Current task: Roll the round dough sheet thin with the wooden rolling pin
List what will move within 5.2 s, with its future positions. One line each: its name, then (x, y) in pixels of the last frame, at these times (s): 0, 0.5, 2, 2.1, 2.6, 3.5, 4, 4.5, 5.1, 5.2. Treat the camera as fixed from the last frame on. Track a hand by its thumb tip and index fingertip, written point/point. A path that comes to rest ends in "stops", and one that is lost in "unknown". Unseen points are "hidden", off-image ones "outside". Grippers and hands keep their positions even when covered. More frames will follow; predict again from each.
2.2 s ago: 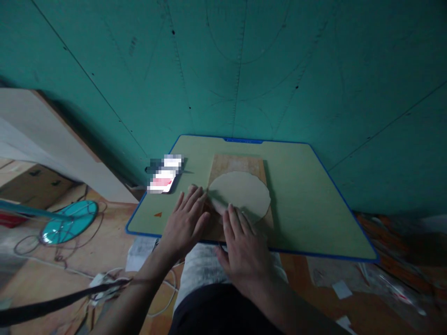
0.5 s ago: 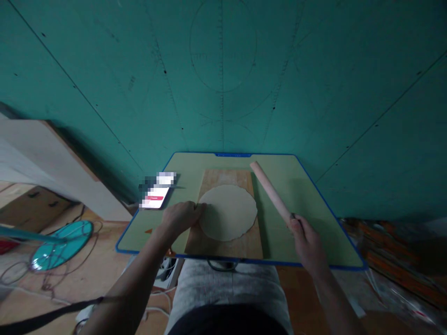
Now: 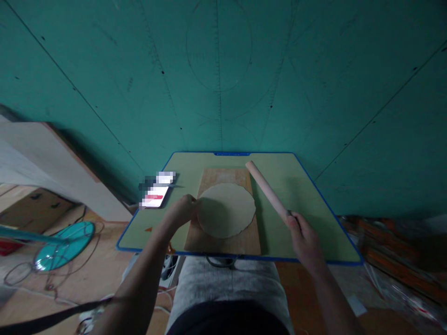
wooden rolling pin: (272, 197) (270, 198) (203, 190) (201, 191) (205, 197) (227, 207) (226, 207) (239, 219) (217, 204) (213, 203)
left hand: (198, 203)/(197, 209) (201, 198)/(200, 203) (190, 202)/(190, 204) (187, 203)/(188, 206) (200, 206)/(200, 194) (230, 241)/(227, 209) (215, 221)/(224, 203) (233, 248)/(239, 213) (205, 221)/(213, 202) (203, 221)/(210, 203)
right hand: (288, 216)/(282, 217) (288, 216)/(281, 217) (215, 172)/(217, 178) (207, 171)/(209, 175) (201, 174)/(200, 172) (229, 197)/(224, 184) (220, 181)/(218, 178) (236, 197)/(231, 185) (212, 176)/(209, 173) (206, 173)/(204, 172)

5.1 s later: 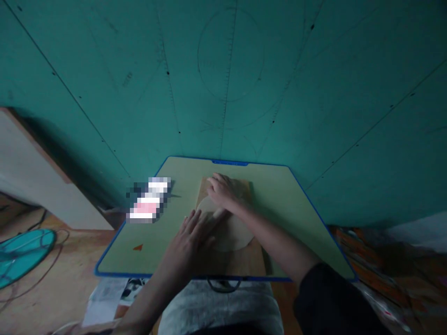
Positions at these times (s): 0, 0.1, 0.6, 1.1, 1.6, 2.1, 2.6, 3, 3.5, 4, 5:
wooden rolling pin: (215, 216) (211, 215) (235, 230) (237, 235) (242, 245) (288, 219) (285, 217) hidden hidden hidden hidden
round dough sheet: (226, 224) (226, 224) (226, 224) (226, 224) (226, 224) (227, 221) (229, 223) (227, 219) (212, 203) (223, 211) (224, 228)
left hand: (202, 236)/(212, 215) (200, 235)/(208, 215) (237, 280)/(237, 234) (238, 273)/(239, 235) (227, 237)/(230, 224) (204, 207)/(194, 209) (205, 203)/(198, 216) (207, 196)/(205, 199) (212, 175)/(210, 177) (198, 197)/(194, 204) (195, 235)/(182, 239)
right hand: (211, 185)/(206, 182) (204, 181)/(201, 180) (229, 209)/(222, 197) (238, 215)/(231, 200) (259, 237)/(252, 227) (305, 232)/(303, 230) (295, 224)/(297, 222) (244, 196)/(242, 194) (230, 189)/(230, 193) (239, 190)/(239, 191) (247, 201)/(248, 205)

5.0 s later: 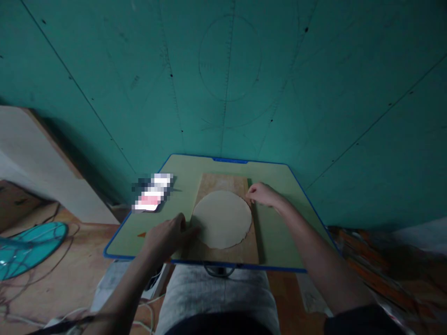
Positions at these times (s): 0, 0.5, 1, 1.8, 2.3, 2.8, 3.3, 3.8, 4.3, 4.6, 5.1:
wooden rolling pin: hidden (280, 210) (280, 210) (281, 211) (282, 210) (282, 211) (282, 211) (283, 211) (274, 211) (224, 229) (221, 213)
round dough sheet: (221, 220) (222, 220) (224, 226) (225, 231) (223, 225) (220, 224) (220, 222) (220, 222) stops
left hand: (195, 226)/(183, 231) (198, 230)/(185, 236) (192, 215)/(181, 216) (227, 250)/(224, 220) (232, 255)/(238, 249) (230, 269)/(233, 241) (233, 251)/(237, 237) (233, 248)/(238, 239) (226, 233)/(232, 219) (200, 237)/(205, 218) (217, 207)/(212, 192)
right hand: (246, 197)/(246, 201) (224, 193)/(223, 192) (241, 205)/(245, 209) (290, 221)/(294, 216) (293, 224)/(292, 222) (293, 224)/(292, 222) (295, 224)/(294, 222) (296, 225)/(295, 223) (288, 225)/(285, 222) (243, 234)/(238, 228) (225, 200)/(228, 186)

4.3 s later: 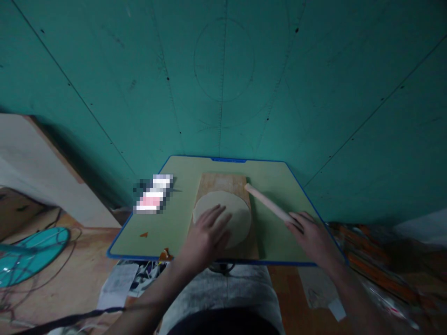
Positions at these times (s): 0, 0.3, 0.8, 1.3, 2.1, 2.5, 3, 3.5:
wooden rolling pin: (273, 207) (225, 227) (222, 211) (220, 217) (214, 203) (218, 214) (200, 204) (230, 227)
left hand: (226, 230)/(231, 216) (201, 235)/(205, 216) (217, 206)/(212, 192) (216, 221)/(208, 203) (210, 200)/(204, 190) (223, 233)/(213, 209) (202, 206)/(192, 197) (218, 243)/(232, 233)
right hand: (287, 221)/(284, 218) (244, 231)/(238, 225) (225, 198)/(227, 185) (229, 206)/(229, 193) (219, 181)/(215, 178) (218, 199)/(214, 190) (200, 179)/(195, 175) (244, 223)/(237, 213)

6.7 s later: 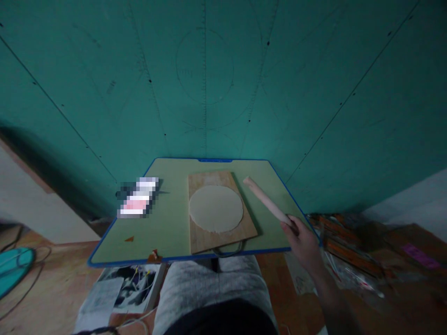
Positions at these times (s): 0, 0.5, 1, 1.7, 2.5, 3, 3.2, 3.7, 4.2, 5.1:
wooden rolling pin: (271, 206) (272, 206) (253, 199) (220, 206) (220, 217) (227, 201) (225, 215) (241, 203) (238, 207) (215, 216)
right hand: (282, 222)/(280, 219) (281, 220)/(280, 220) (267, 212)/(265, 211) (233, 202)/(231, 200) (230, 223)/(231, 204) (236, 190)/(240, 182) (231, 222)/(232, 204) (250, 196)/(250, 190) (243, 210)/(244, 198) (217, 202)/(219, 191)

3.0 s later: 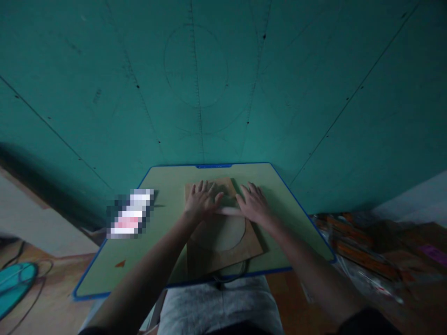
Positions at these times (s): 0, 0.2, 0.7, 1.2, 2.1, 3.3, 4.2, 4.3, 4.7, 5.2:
wooden rolling pin: (228, 211) (226, 229) (243, 212) (239, 218) (215, 230) (240, 220) (264, 206) stops
left hand: (221, 197)/(219, 187) (217, 217)/(216, 202) (239, 183)/(234, 177) (234, 204)/(227, 191) (212, 254)/(208, 229) (179, 241)/(184, 227) (183, 242)/(185, 231) (182, 242)/(184, 231) (192, 249)/(188, 231) (197, 261)/(186, 232)
right hand: (237, 198)/(241, 189) (233, 237)/(233, 215) (252, 205)/(252, 198) (245, 222)/(246, 207) (217, 214)/(218, 201) (258, 227)/(258, 221) (277, 217)/(277, 212) (277, 218)/(276, 212) stops

